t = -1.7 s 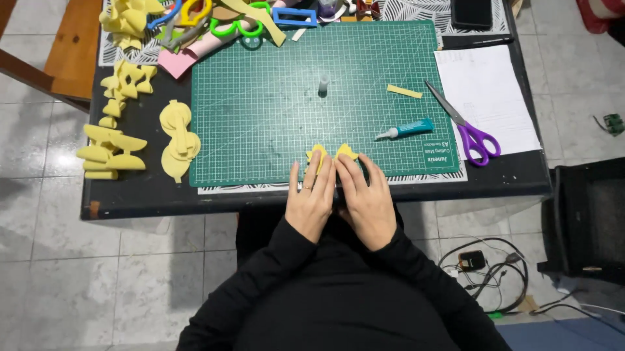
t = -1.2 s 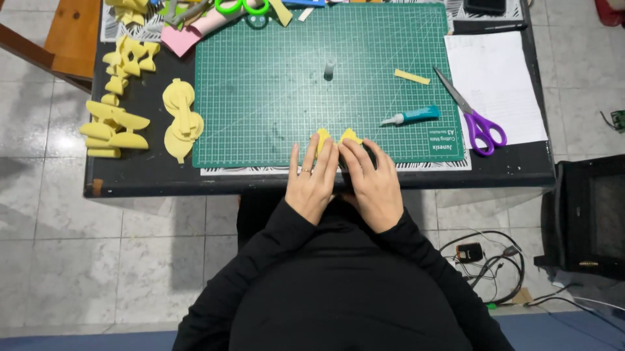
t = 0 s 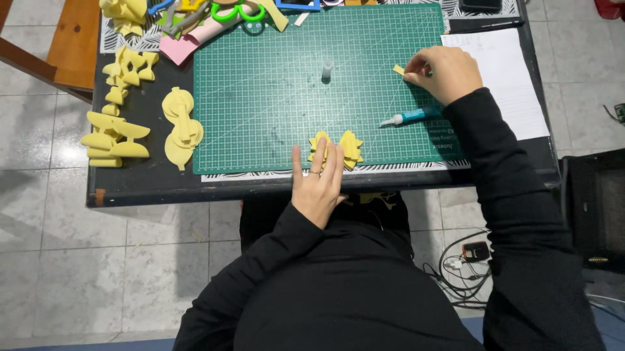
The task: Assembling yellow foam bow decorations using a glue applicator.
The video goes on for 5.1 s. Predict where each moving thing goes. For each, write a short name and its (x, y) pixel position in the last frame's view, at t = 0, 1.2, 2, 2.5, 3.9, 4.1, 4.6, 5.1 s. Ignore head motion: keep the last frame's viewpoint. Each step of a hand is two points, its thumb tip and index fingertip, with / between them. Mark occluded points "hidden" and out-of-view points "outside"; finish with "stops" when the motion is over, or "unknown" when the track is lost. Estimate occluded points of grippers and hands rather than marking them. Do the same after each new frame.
layered yellow foam bow: (337, 149) (337, 149) (333, 149) (333, 146) (343, 147) (346, 147) (391, 135) (519, 47)
small yellow foam strip: (404, 73) (403, 60) (401, 68) (343, 143) (354, 147) hidden hidden hidden
left hand: (339, 196)/(340, 146) (331, 173)/(313, 115) (326, 162)/(306, 112) (330, 157)/(312, 111) (344, 159)/(326, 116) (346, 158)/(329, 116) (359, 166)/(336, 112) (316, 179)/(316, 155)
right hand: (408, 77)/(414, 71) (419, 54)/(421, 57) (405, 66)/(410, 63) (348, 150)/(345, 149) (353, 146)/(365, 131) (350, 157)/(363, 128) (383, 148)/(399, 110) (524, 50)/(540, 29)

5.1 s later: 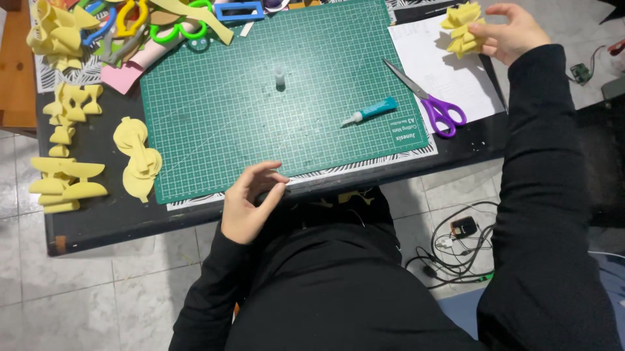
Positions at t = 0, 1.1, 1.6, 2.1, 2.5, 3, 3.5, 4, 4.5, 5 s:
layered yellow foam bow: (463, 30) (458, 45) stops
yellow foam bow loop: hidden hidden hidden hidden hidden hidden hidden (330, 129) (316, 139) (314, 141)
yellow foam bow loop: hidden hidden hidden hidden hidden hidden hidden (331, 103) (310, 107) (310, 107)
left hand: (283, 189)/(279, 165) (74, 102)/(43, 84) unknown
right hand: (474, 30)/(486, 7) (481, 23)/(503, 6) (456, 45)/(457, 22) (404, 134)/(414, 110) (396, 143)/(405, 120) (387, 147)/(395, 126) (375, 144)/(377, 128) (362, 142)/(366, 131) (380, 125)/(376, 114) (333, 149)/(340, 129)

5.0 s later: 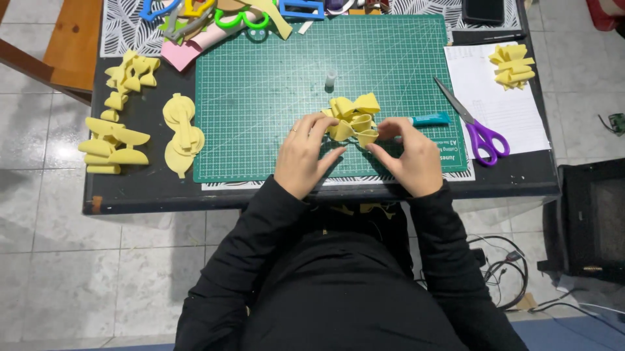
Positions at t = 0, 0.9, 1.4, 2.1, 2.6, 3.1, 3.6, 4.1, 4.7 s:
yellow foam bow loop: hidden (354, 106) (305, 108) (270, 127) stops
yellow foam bow loop: (353, 135) (349, 134) (334, 160) (333, 160) (276, 99) (274, 106) stops
yellow foam bow loop: (355, 122) (355, 122) (350, 122) (344, 123) (329, 148) (279, 153) (274, 150) (273, 141) (269, 145)
yellow foam bow loop: (354, 104) (354, 104) (354, 104) (354, 104) (354, 104) (354, 104) (349, 98) (344, 140) (343, 152)
left hand: (344, 148)/(337, 122) (341, 129)/(341, 121) (326, 171)/(324, 146) (323, 170)/(321, 145) (271, 112)/(258, 90) (268, 121)/(256, 96) (277, 154)/(270, 136) (279, 145)/(269, 131) (341, 157)/(341, 147)
right hand: (369, 146)/(380, 127) (372, 111)/(368, 84) (326, 118)/(325, 93) (364, 135)/(359, 114) (349, 153)/(344, 135) (338, 122)/(335, 107) (361, 105)/(357, 79) (357, 147)/(357, 123) (352, 126)/(352, 104)

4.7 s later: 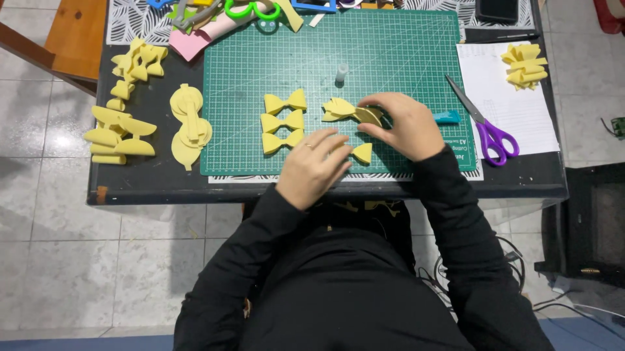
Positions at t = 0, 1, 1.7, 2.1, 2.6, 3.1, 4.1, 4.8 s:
teal glue tube: (442, 118) (442, 118) (442, 118) (442, 118) (442, 118) (442, 118) (438, 109) (405, 143)
yellow foam bow loop: (353, 152) (330, 121) (344, 116) stops
flat yellow foam bow tail: (353, 111) (375, 137) (365, 148) (380, 144) (385, 172) (361, 170) (359, 163) (358, 158)
stack of yellow foam bow tails: (353, 113) (373, 139) (362, 150) (359, 152) (358, 140) stops
left hand: (351, 157)/(351, 147) (331, 119)/(326, 118) (344, 149)/(345, 133) (352, 162)/(342, 147) (372, 186)/(364, 137) (343, 171)/(345, 176) (341, 186)/(341, 167) (341, 173)/(349, 160)
right hand: (362, 126)/(364, 104) (384, 141)/(376, 126) (372, 159)/(374, 134) (388, 152)/(396, 130) (388, 173)/(396, 163) (375, 168)/(374, 156) (443, 114)/(444, 106) (430, 136)/(424, 134)

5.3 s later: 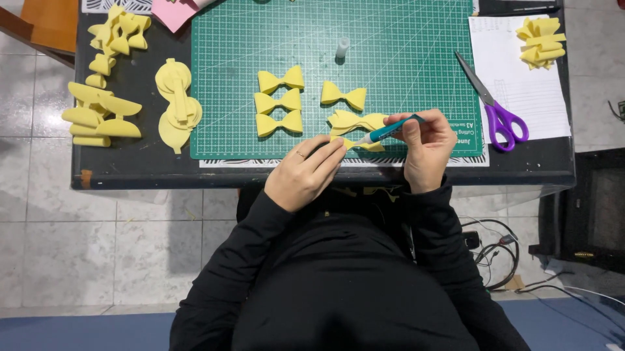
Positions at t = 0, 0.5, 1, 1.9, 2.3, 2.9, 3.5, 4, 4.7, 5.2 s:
teal glue tube: (390, 130) (387, 130) (388, 130) (388, 130) (392, 131) (430, 89) (440, 100) stops
flat yellow foam bow tail: (357, 144) (358, 144) (358, 143) (356, 142) (357, 143) (357, 146) (354, 150) (357, 122) (350, 93) (349, 95)
left hand: (341, 160)/(348, 144) (340, 160)/(348, 144) (340, 160)/(348, 143) (338, 159)/(347, 143) (339, 160)/(347, 144) (342, 170)/(344, 147) (340, 156)/(337, 145) (338, 128)/(339, 120) (334, 91)/(332, 91) (331, 94)/(331, 96)
right hand: (407, 119)/(403, 119) (401, 119)/(399, 120) (404, 120)/(401, 120) (400, 121)/(401, 122) (405, 122)/(404, 123) (427, 72)/(430, 67) (421, 97)/(426, 84) (379, 145)/(381, 120) (365, 90)/(371, 77) (361, 96)/(363, 83)

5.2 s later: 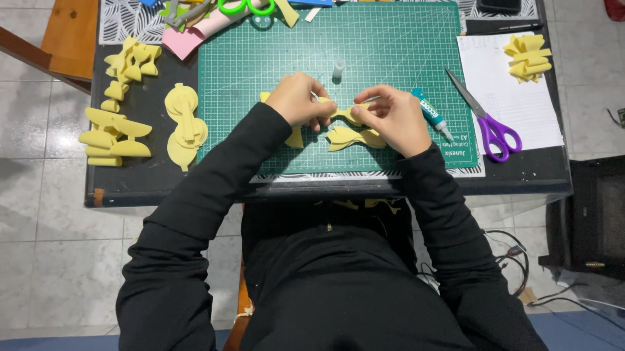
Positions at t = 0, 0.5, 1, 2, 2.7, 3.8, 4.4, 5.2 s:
left hand: (327, 111)/(327, 112) (328, 109)/(326, 114) (329, 110)/(324, 115) (330, 117)/(324, 124) (338, 127)/(333, 112) (338, 146)/(325, 127) stops
right hand: (355, 112)/(357, 99) (352, 113)/(357, 99) (354, 114)/(357, 101) (351, 114)/(347, 118) (355, 126)/(349, 119) stops

